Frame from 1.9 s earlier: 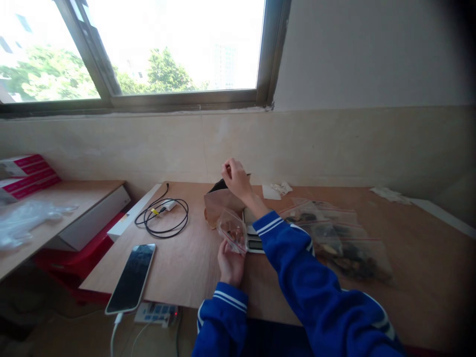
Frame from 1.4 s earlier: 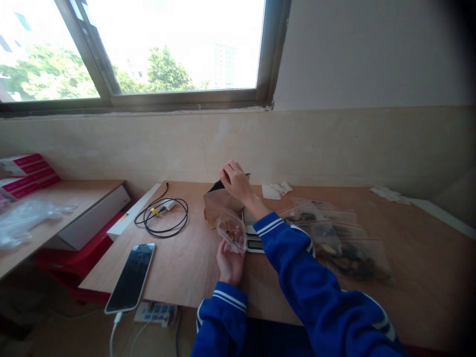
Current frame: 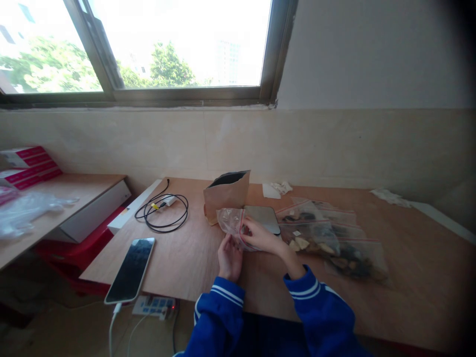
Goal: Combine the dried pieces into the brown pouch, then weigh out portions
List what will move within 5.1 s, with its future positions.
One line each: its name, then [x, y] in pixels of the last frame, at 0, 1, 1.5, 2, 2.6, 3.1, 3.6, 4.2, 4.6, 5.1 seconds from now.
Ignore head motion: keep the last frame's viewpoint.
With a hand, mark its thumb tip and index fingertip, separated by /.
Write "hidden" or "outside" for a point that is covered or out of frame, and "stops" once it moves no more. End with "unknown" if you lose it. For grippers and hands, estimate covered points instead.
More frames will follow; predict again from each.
brown paper pouch: [226, 194] [226, 194] [226, 194] [226, 194] [226, 194] [226, 194] [226, 194] [226, 194] [226, 194] [226, 209]
clear zip bag: [232, 224] [241, 225] [238, 225] [236, 228] [235, 233] stops
small handful of dried pieces: hidden hidden hidden [242, 228] [232, 171] [234, 183] [237, 184] [236, 187] hidden hidden
right hand: [237, 235]/[237, 233] [238, 242]/[235, 233] [239, 237]/[238, 226] [240, 232]/[235, 228] [228, 171]/[225, 167] [229, 183]/[224, 182] [238, 187]/[227, 183] [236, 187]/[226, 189] [230, 188]/[225, 182] [228, 184]/[230, 193]

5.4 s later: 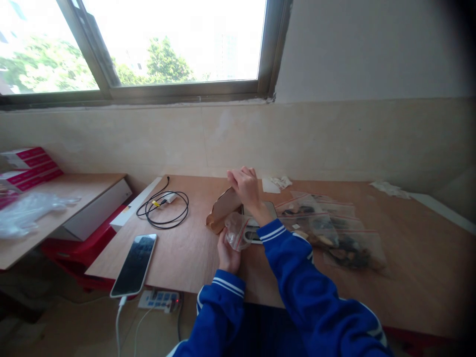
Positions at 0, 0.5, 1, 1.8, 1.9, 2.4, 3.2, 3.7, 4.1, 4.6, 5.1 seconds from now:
brown paper pouch: [225, 206] [221, 193] [228, 191] stops
clear zip bag: [236, 230] [236, 229] [248, 227] [257, 230] [253, 229] [245, 230] [229, 237] stops
clear zip bag: [318, 233] [318, 233] [318, 233] [318, 233] [318, 233] [318, 233] [314, 242] [282, 239] [272, 253] [273, 254] [278, 266]
left hand: [229, 229]/[234, 224] [228, 228]/[236, 223] [236, 228]/[240, 223] [238, 239]/[236, 236] [237, 240]/[234, 237] [228, 238]/[225, 235] [226, 249]/[229, 239] [262, 245]/[264, 247] [257, 245]/[264, 265] [267, 254]/[264, 262] [265, 251]/[268, 266]
right hand: [227, 175]/[230, 184] [223, 164]/[222, 166] [257, 213]/[264, 205] [268, 243]/[263, 233] [260, 252]/[254, 241] [275, 243]/[270, 242] [300, 244]/[304, 241] [279, 258]/[278, 248] [281, 252]/[272, 262] [272, 248]/[270, 251] [268, 253]/[270, 261]

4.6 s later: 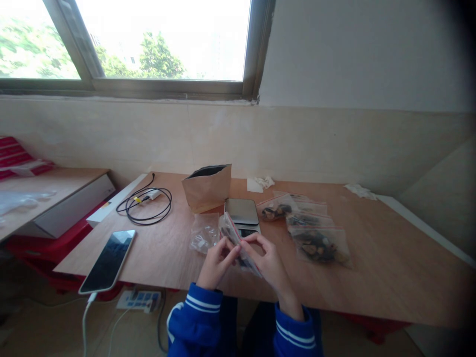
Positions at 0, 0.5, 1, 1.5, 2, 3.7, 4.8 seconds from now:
clear zip bag: [238, 246] [240, 256] [237, 259] [238, 259] [233, 257] [230, 247] [232, 248]
left hand: [239, 249]/[237, 257] [237, 246]/[239, 260] [235, 246]/[231, 260] [235, 249]/[228, 263] [230, 249]/[225, 263] unknown
right hand: [243, 242]/[243, 245] [239, 247]/[241, 255] [235, 249]/[237, 256] [238, 246]/[243, 257] [232, 245]/[236, 256] [238, 243]/[232, 238] [232, 245]/[232, 238]

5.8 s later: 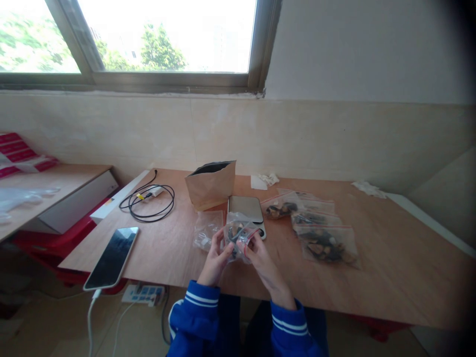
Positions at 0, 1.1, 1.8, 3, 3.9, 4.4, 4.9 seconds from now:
clear zip bag: [238, 239] [240, 240] [239, 239] [237, 239] [210, 228] [211, 229] [215, 234]
handful of dark and tan dried pieces: hidden hidden [254, 236] [257, 240] [274, 240] [242, 194] [210, 150]
left hand: [231, 244]/[227, 228] [234, 243]/[238, 232] [230, 240]/[231, 230] [228, 238]/[228, 232] [204, 235]/[208, 224] [204, 236]/[208, 228] [205, 237]/[212, 231]
right hand: [240, 243]/[241, 230] [242, 234]/[243, 228] [247, 232]/[248, 231] [262, 232]/[257, 233] [279, 231]/[278, 233] unknown

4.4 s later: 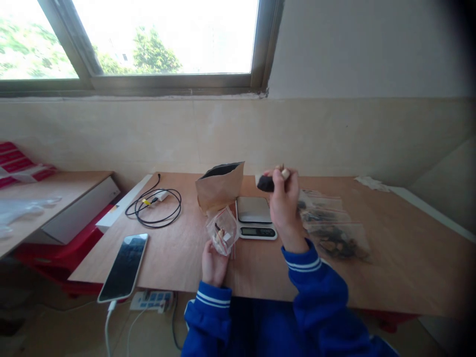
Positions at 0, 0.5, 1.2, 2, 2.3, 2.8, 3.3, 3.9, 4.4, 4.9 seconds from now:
clear zip bag: [222, 231] [227, 236] [226, 236] [225, 237] [225, 237] [225, 234] [229, 238] [230, 239] [238, 243] [235, 240]
handful of dark and tan dried pieces: [253, 195] [219, 151] [218, 168] [218, 168] hidden hidden hidden hidden hidden hidden
left hand: [215, 238]/[220, 230] [217, 240]/[224, 233] [216, 242]/[222, 235] [217, 243]/[222, 236] [216, 242]/[222, 235] [217, 241]/[221, 235] [222, 247]/[227, 236] [226, 250]/[226, 235] [234, 251]/[237, 237] [231, 247]/[231, 234]

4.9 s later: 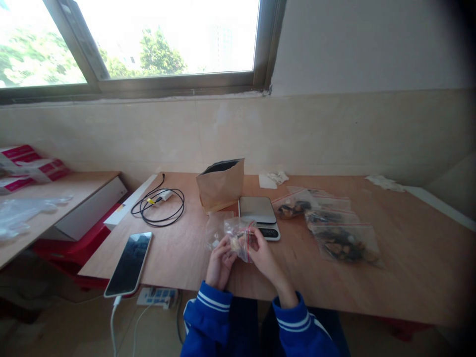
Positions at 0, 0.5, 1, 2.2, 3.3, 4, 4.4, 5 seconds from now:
handful of thin dried pieces: hidden [248, 238] [251, 236] [249, 239] [224, 150] [227, 160] [223, 166] [220, 166]
left hand: [233, 247]/[233, 234] [236, 247]/[234, 232] [232, 244]/[230, 236] [229, 244]/[229, 236] [222, 241]/[226, 237] stops
right hand: [241, 241]/[242, 232] [238, 242]/[243, 233] [242, 240]/[248, 231] [241, 240]/[241, 232] [222, 151]/[219, 146] [223, 161]/[221, 158] [218, 169]/[214, 165] [217, 168]/[214, 158]

